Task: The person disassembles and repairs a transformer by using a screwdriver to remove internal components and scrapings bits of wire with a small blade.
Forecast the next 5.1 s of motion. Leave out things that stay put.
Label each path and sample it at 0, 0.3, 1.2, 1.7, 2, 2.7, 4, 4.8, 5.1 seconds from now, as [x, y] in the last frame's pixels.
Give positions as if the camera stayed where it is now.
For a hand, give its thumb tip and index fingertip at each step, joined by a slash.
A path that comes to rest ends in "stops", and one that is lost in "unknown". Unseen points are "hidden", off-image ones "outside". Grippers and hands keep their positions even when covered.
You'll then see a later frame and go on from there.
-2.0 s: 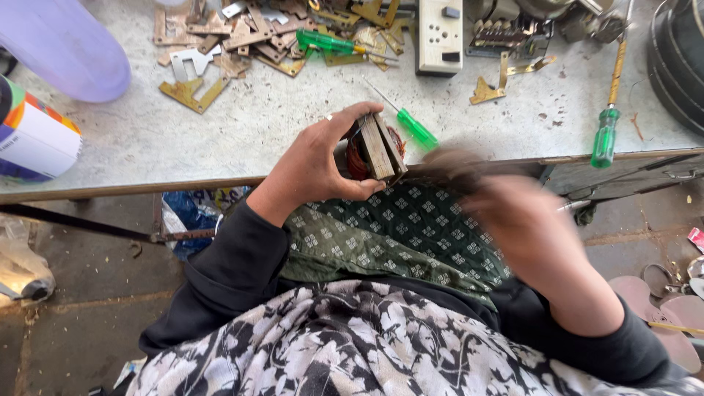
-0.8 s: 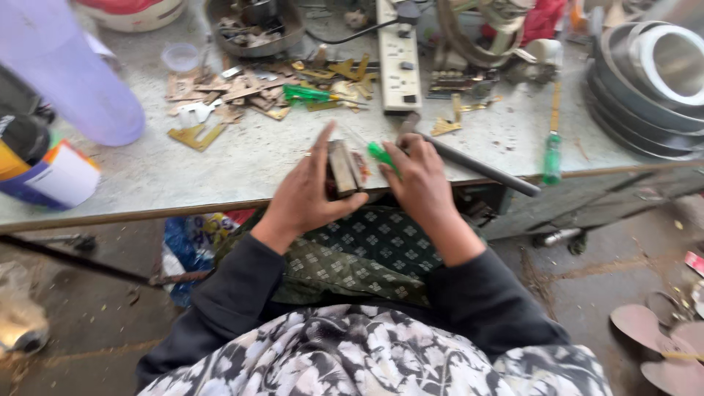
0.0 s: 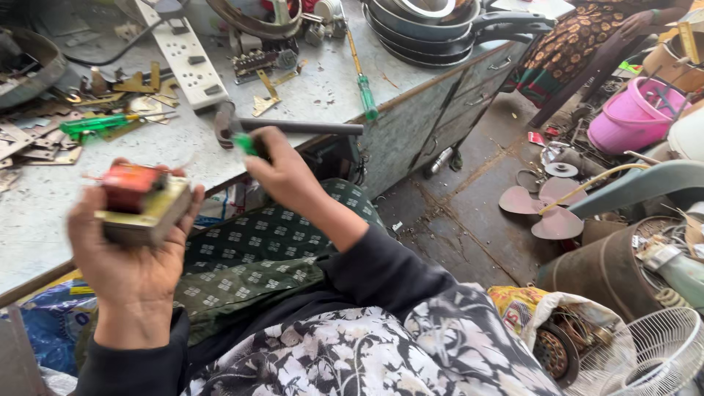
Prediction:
transformer with copper coil: [141, 204] [244, 212] [238, 242] [236, 237] [229, 236] [245, 271] [237, 328] [130, 386] outside
small green screwdriver: [244, 143] [249, 178] [260, 262] [261, 270] [259, 290] [266, 300] outside outside outside
green patterned cloth: [259, 247] [259, 247] [248, 257] [242, 259] [163, 310] [274, 297] [289, 358] outside outside
left hand: [87, 195]/[126, 164] [236, 214]/[222, 175] [95, 314]/[81, 297] [56, 300]/[56, 302] outside [180, 301]/[222, 253] [121, 376]/[245, 264] outside/[123, 326] outside/[1, 395]
right hand: [246, 162]/[246, 149] [255, 249]/[249, 182] [260, 234]/[246, 237] [258, 227]/[244, 233] [262, 226]/[233, 226] [243, 307]/[237, 247] outside/[305, 356] outside outside

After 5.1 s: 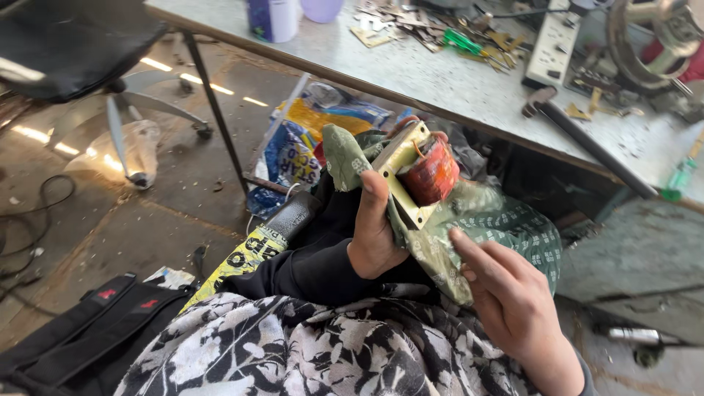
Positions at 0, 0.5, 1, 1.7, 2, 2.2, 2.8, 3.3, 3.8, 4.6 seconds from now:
transformer with copper coil: [420, 173] [474, 244] [461, 293] [450, 280] [446, 288] [449, 292] [453, 296] [452, 291] [457, 237] [448, 227]
small green screwdriver: [506, 270] [571, 245] [521, 278] [515, 272] [489, 268] [490, 269] [527, 274] [537, 274] [499, 261] [489, 249]
green patterned cloth: [462, 225] [458, 219] [462, 215] [456, 213] [449, 211] [452, 208] [449, 211] [447, 211] [454, 210] [453, 215]
left hand: [360, 175]/[424, 131] [460, 218]/[504, 218] [465, 272]/[473, 285] [455, 242]/[467, 273] [457, 253]/[465, 279] [456, 264]/[465, 271] [460, 273]/[465, 271] [465, 264]/[471, 277] [444, 198]/[478, 227] [436, 198]/[454, 212]
right hand: [466, 270]/[457, 231] [533, 243]/[538, 220] [495, 298]/[491, 268] [501, 282]/[490, 255] [510, 290]/[484, 257] [508, 288]/[489, 261] [514, 292]/[488, 266] [515, 296]/[488, 274] [511, 282]/[501, 258] [502, 282]/[483, 248]

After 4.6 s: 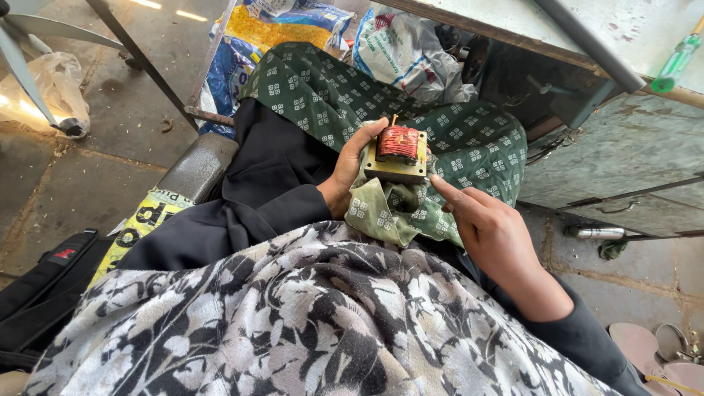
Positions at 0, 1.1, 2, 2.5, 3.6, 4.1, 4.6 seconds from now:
transformer with copper coil: [397, 153] [461, 53] [314, 11] [298, 11] [240, 58] [240, 55] [227, 54]
small green screwdriver: [438, 177] [498, 90] outside stops
green screwdriver with yellow collar: hidden outside outside outside [346, 194] [339, 205] [337, 207]
green patterned cloth: [401, 137] [430, 140] [315, 72] [257, 39] [331, 150] [329, 159] [316, 159]
left hand: [379, 118]/[403, 134] outside/[469, 41] outside outside [162, 66]/outside [154, 64]/[244, 5] [136, 62]/outside
right hand: [456, 211]/[433, 175] [457, 123]/[469, 76] outside outside [353, 213]/[352, 160] [360, 227]/[348, 176] [362, 229]/[348, 180]

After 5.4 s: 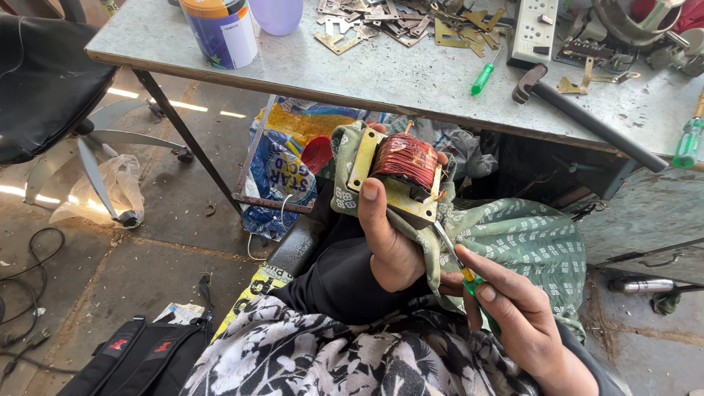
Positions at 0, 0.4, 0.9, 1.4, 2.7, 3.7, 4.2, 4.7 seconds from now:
transformer with copper coil: [400, 173] [399, 161] [385, 175] [389, 178] [396, 181] [411, 170] stops
green patterned cloth: [479, 236] [510, 225] [508, 236] [521, 235] [517, 241] [504, 252] [490, 253] [489, 252]
left hand: [365, 185]/[379, 130] [383, 184]/[407, 158] [384, 183]/[405, 150] [366, 180]/[388, 140] [370, 192]/[387, 142] [382, 184]/[391, 133] [386, 184]/[395, 129] [390, 184]/[394, 129]
right hand: [486, 289]/[466, 253] [493, 289]/[467, 248] [482, 289]/[457, 247] [464, 297]/[462, 244] stops

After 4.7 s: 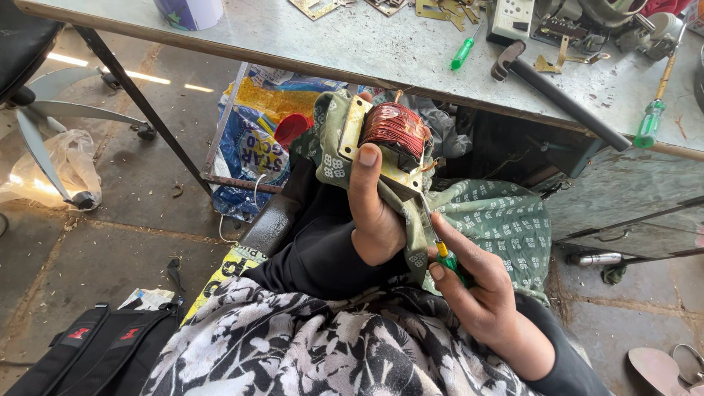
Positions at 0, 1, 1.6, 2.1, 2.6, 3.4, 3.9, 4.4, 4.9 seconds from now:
transformer with copper coil: [388, 141] [398, 138] [404, 137] [408, 136] [464, 176] [387, 140] [386, 139] [408, 157] [389, 149]
green screwdriver with yellow collar: [442, 250] [442, 244] [446, 244] [447, 244] [475, 242] [444, 244] [444, 244] [457, 234] [469, 244]
green patterned cloth: [462, 220] [466, 218] [467, 216] [469, 215] [425, 187] [459, 213] [460, 214] [481, 208] [470, 209]
left hand: [364, 151]/[368, 95] [391, 152]/[390, 109] [403, 154]/[383, 106] [402, 147]/[409, 124] [465, 198]/[439, 139] [364, 155]/[374, 112] [365, 149]/[381, 107] [395, 175]/[395, 107] [359, 157]/[380, 98]
right hand: [438, 269]/[438, 220] [435, 262]/[444, 215] [441, 261]/[450, 216] [441, 261]/[450, 214] [462, 252]/[468, 201] [437, 263]/[434, 212] [438, 263]/[434, 213] [454, 247]/[452, 196] [461, 264]/[455, 211]

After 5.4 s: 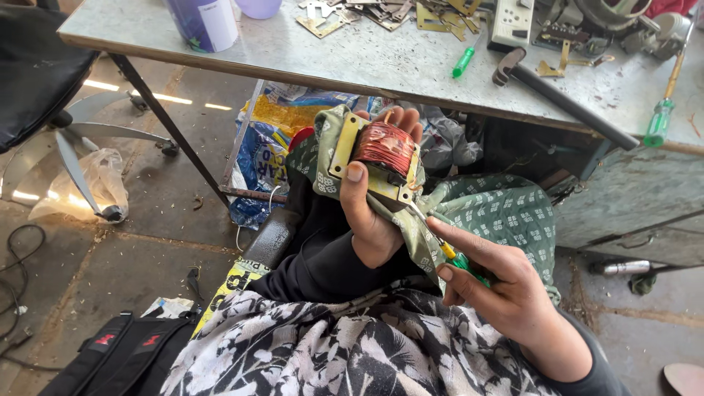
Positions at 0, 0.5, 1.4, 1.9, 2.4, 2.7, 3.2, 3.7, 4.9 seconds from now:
transformer with copper coil: [380, 160] [387, 170] [412, 175] [421, 187] [422, 190] [446, 207] [441, 202] [430, 196] [368, 187]
green screwdriver with yellow collar: [450, 252] [451, 230] [461, 203] [482, 225] [500, 222] [471, 199] [454, 189] [448, 188] [420, 219]
green patterned cloth: [451, 209] [436, 206] [457, 204] [456, 209] [447, 197] [419, 193] [403, 187] [390, 185] [359, 192]
left hand: [354, 166]/[365, 111] [365, 182]/[374, 106] [380, 169]/[413, 144] [392, 164]/[439, 152] [398, 167]/[437, 167] [429, 183]/[452, 188] [430, 180]/[448, 186] [401, 166]/[433, 174] [330, 176]/[375, 174]
right hand: [444, 271]/[432, 222] [439, 245]/[434, 201] [471, 229]/[465, 191] [487, 236]/[475, 204] [502, 235]/[502, 212] [469, 207]/[463, 206] [452, 201]/[446, 202] [441, 195]/[437, 195] [425, 232]/[398, 204]

